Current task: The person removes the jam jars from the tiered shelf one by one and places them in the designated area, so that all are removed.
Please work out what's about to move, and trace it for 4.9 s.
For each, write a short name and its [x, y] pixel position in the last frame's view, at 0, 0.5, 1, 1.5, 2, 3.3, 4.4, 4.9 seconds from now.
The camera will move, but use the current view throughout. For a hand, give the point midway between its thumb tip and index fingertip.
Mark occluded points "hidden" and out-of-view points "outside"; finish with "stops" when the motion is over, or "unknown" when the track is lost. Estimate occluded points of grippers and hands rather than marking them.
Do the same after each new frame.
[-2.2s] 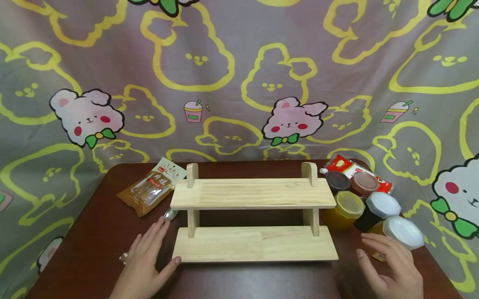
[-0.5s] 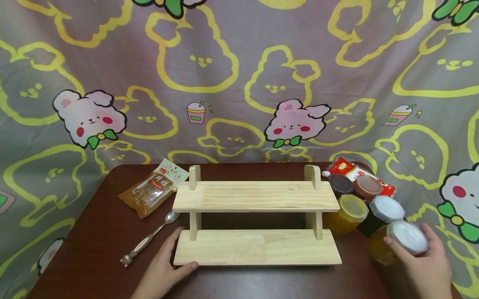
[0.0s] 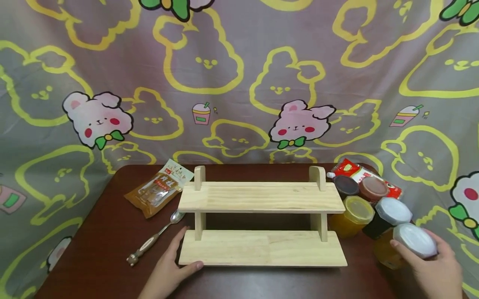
amber jam jar with white lid: [403, 245] [409, 248] [408, 241] [399, 219] [376, 201] [332, 186] [304, 182] [287, 182]
right hand: [413, 238] [417, 236] [416, 223] [400, 202] [377, 183] [332, 170] [301, 165] [282, 166]

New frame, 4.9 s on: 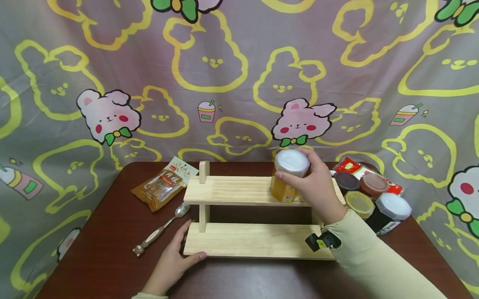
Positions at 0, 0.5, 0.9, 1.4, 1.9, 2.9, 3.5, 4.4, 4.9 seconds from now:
amber jam jar with white lid: [289, 175] [278, 175] [267, 174] [253, 173] [242, 173] [241, 173] [233, 166] stops
two-tier wooden shelf: [265, 213] [265, 213] [265, 213] [265, 213] [265, 213] [265, 213] [259, 210] [255, 205] [254, 204]
left hand: [198, 236] [198, 236] [198, 236] [198, 236] [198, 236] [199, 239] [194, 235] [193, 229] [192, 228]
right hand: [284, 160] [273, 160] [260, 161] [247, 160] [236, 160] [240, 162] [262, 172] [326, 187] [367, 186]

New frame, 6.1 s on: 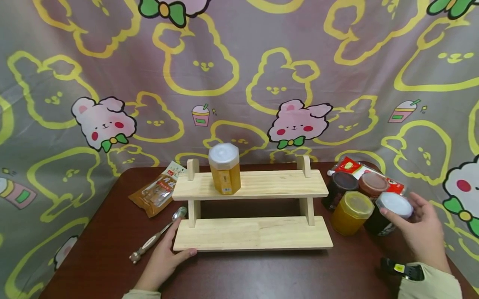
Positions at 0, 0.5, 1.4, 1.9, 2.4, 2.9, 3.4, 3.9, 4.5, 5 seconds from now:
dark jam jar with white lid: [388, 213] [388, 214] [405, 207] [417, 200] [402, 193] [375, 188] [345, 184] [324, 179] [304, 175] [287, 172]
right hand: [400, 200] [389, 210] [404, 205] [412, 198] [392, 188] [366, 182] [341, 176] [321, 173] [301, 169] [285, 168]

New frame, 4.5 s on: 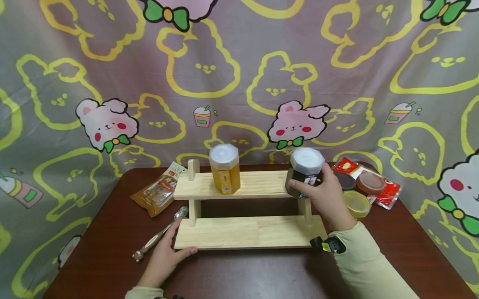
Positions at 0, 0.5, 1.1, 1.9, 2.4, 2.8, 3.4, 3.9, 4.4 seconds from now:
dark jam jar with white lid: [304, 173] [287, 171] [273, 169] [258, 169] [254, 168] stops
right hand: [300, 169] [285, 168] [269, 168] [255, 169] [250, 170] stops

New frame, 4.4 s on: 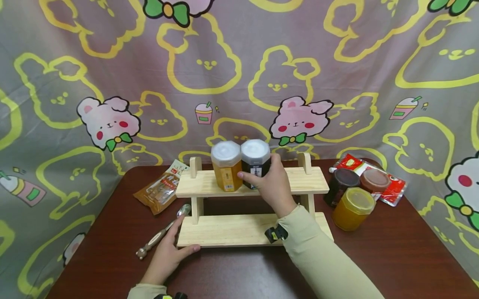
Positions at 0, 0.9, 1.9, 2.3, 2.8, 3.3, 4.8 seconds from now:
yellow jam jar with yellow lid: [353, 209] [353, 209] [353, 209] [353, 209] [353, 209] [354, 208] [356, 197]
right hand: [252, 164] [279, 175] [332, 186] [348, 189] [361, 193] [352, 204] [350, 196]

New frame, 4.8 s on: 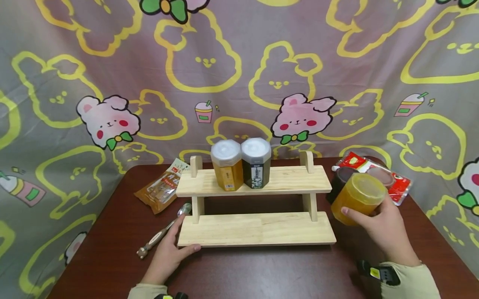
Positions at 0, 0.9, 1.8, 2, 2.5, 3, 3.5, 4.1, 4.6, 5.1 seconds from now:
yellow jam jar with yellow lid: [359, 199] [352, 189] [332, 175] [331, 174] [320, 170] [303, 167] [297, 169] [292, 166] [287, 164] [283, 162]
right hand: [353, 196] [345, 187] [329, 172] [329, 173] [317, 174] [305, 170] [301, 177] [297, 178] [291, 175] [288, 173]

